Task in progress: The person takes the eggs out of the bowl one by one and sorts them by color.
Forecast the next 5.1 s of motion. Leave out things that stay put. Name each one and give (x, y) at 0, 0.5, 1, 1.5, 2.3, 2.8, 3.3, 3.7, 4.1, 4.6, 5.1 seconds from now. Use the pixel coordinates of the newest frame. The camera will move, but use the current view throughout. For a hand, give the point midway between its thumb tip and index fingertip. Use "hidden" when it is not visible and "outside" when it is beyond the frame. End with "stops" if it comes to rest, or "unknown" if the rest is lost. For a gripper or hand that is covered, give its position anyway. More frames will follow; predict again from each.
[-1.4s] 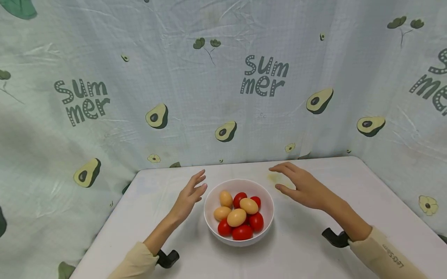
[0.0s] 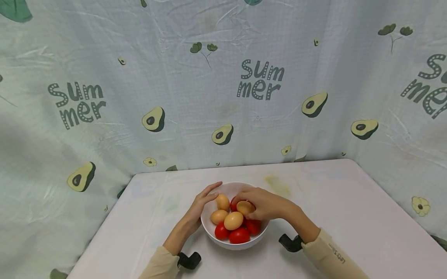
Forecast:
tan egg: (245, 208) (245, 208) (246, 203) (254, 190) (277, 174) (284, 180) (285, 185) stops
right hand: (237, 212) (239, 214) (240, 209) (247, 194) (271, 176) (277, 180) (278, 186) (278, 187) (278, 187) (278, 186) (275, 174)

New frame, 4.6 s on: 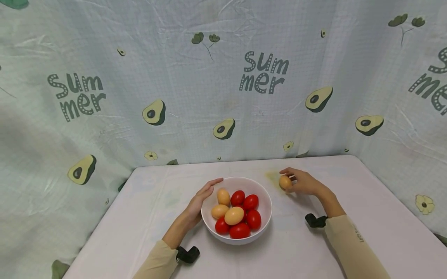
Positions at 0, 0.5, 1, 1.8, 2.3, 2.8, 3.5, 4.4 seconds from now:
tan egg: (234, 215) (234, 215) (234, 215) (234, 215) (234, 216) (233, 216) (238, 209) (241, 201)
right hand: (279, 182) (277, 170) (248, 183) (227, 216) (228, 222) (228, 221) (231, 213) (234, 204)

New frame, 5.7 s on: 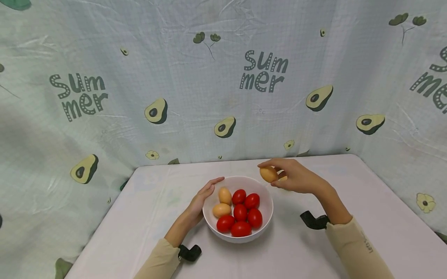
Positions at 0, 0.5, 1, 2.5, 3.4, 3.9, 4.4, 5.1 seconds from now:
tan egg: (286, 181) (286, 181) (286, 181) (286, 181) (286, 181) (276, 183) (286, 181) (286, 182)
tan egg: (269, 174) (283, 168) (293, 167) (298, 179) stops
right hand: (262, 176) (276, 169) (287, 168) (292, 180) (291, 179) (272, 185) (281, 182) (281, 182)

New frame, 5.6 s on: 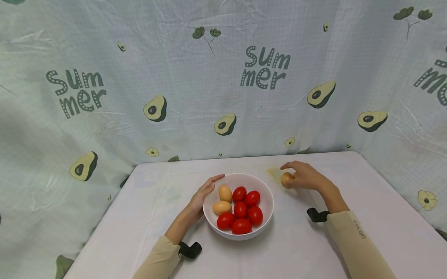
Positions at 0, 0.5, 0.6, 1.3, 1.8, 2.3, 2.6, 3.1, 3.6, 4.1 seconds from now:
tan egg: (225, 193) (225, 193) (225, 193) (224, 193) (224, 193) (226, 187) (233, 181) (253, 172) (278, 169) (300, 163)
right hand: (279, 176) (254, 170) (246, 172) (216, 193) (218, 195) (222, 186) (228, 182) (248, 173) (274, 169) (293, 163)

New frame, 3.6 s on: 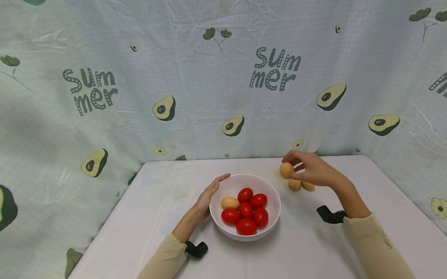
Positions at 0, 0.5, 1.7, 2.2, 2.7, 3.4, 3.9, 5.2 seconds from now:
tan egg: (286, 170) (309, 166) (322, 178) stops
right hand: (282, 171) (302, 165) (316, 177) (314, 180) (315, 180) (316, 172) (302, 160) (227, 189)

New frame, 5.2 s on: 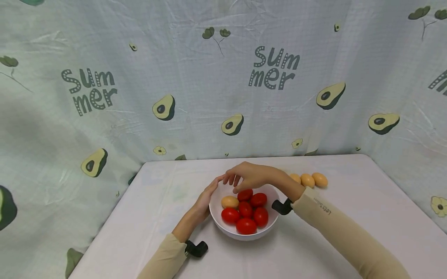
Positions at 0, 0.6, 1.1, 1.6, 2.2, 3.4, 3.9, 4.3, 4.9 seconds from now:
tan egg: (230, 202) (229, 203) (227, 204) (229, 199) (245, 181) (308, 168) (325, 164) (334, 169) (334, 177)
right hand: (226, 189) (220, 200) (223, 206) (224, 200) (241, 183) (301, 168) (316, 161) (327, 166) (330, 174)

